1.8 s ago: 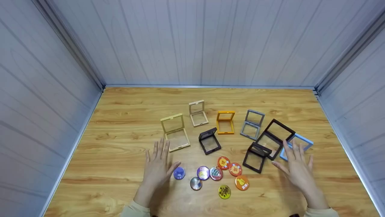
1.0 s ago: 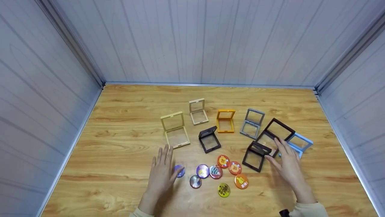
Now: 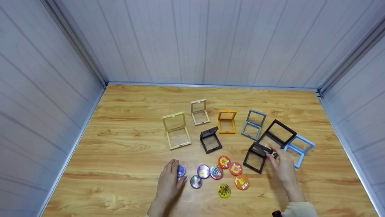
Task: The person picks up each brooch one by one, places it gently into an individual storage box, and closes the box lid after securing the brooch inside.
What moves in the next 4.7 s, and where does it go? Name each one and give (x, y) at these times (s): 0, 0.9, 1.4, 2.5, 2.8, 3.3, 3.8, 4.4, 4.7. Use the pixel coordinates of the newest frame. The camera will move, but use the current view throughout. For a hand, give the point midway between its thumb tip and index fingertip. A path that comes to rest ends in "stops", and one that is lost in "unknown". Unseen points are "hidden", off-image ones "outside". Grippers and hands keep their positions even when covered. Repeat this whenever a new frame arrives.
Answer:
blue round brooch: (180, 171) (180, 171) (180, 170) (194, 168) (201, 168) (214, 168) (226, 166) (238, 165) (243, 165)
left hand: (180, 167) (181, 168) (180, 168) (194, 166) (202, 166) (215, 167) (227, 164) (238, 164) (243, 163)

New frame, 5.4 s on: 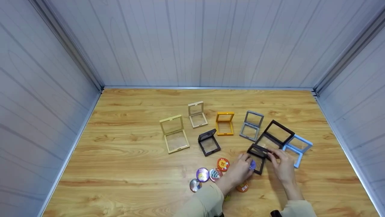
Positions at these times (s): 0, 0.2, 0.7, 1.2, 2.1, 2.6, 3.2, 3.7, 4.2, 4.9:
right hand: (267, 150) (267, 150) (267, 150) (267, 150) (267, 150) (267, 150) (267, 151) (267, 150) (266, 153) (263, 160)

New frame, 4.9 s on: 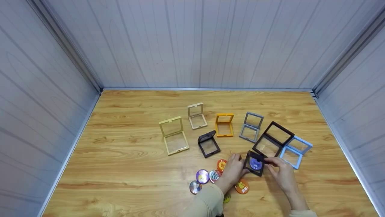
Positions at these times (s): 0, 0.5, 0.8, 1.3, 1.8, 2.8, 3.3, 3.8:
left hand: (245, 165) (245, 165) (245, 165) (245, 165) (245, 165) (241, 163) (227, 157) (216, 148)
right hand: (263, 162) (261, 167) (260, 169) (258, 171) (257, 172) (257, 169) (253, 169) (245, 175)

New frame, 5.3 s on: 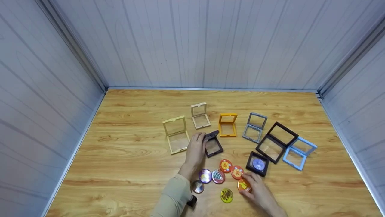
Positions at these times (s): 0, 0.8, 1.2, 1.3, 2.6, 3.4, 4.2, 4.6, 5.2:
orange round brooch: (244, 186) (244, 186) (245, 185) (245, 184) (232, 168) (220, 155) (213, 148) stops
right hand: (239, 182) (239, 184) (240, 184) (239, 183) (227, 166) (215, 152) (208, 146) stops

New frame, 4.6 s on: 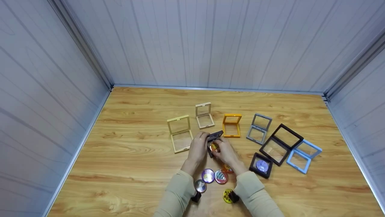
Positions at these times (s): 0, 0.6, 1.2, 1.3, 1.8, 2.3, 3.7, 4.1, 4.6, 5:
left hand: (207, 134) (207, 134) (207, 135) (207, 135) (207, 135) (208, 135) (210, 142) (211, 148) (212, 151) (212, 152)
right hand: (211, 146) (210, 145) (210, 145) (209, 145) (212, 145) (220, 147) stops

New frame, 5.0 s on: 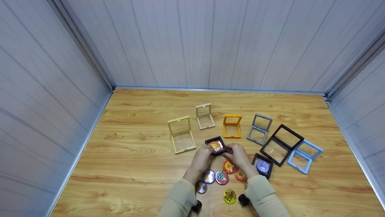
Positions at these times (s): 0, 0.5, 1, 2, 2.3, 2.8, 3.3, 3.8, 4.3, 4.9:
left hand: (213, 152) (212, 153) (211, 152) (207, 171) (204, 172) (190, 158) (178, 139) (172, 123) stops
right hand: (221, 150) (221, 150) (221, 151) (226, 150) (224, 156) (222, 175) (218, 176) stops

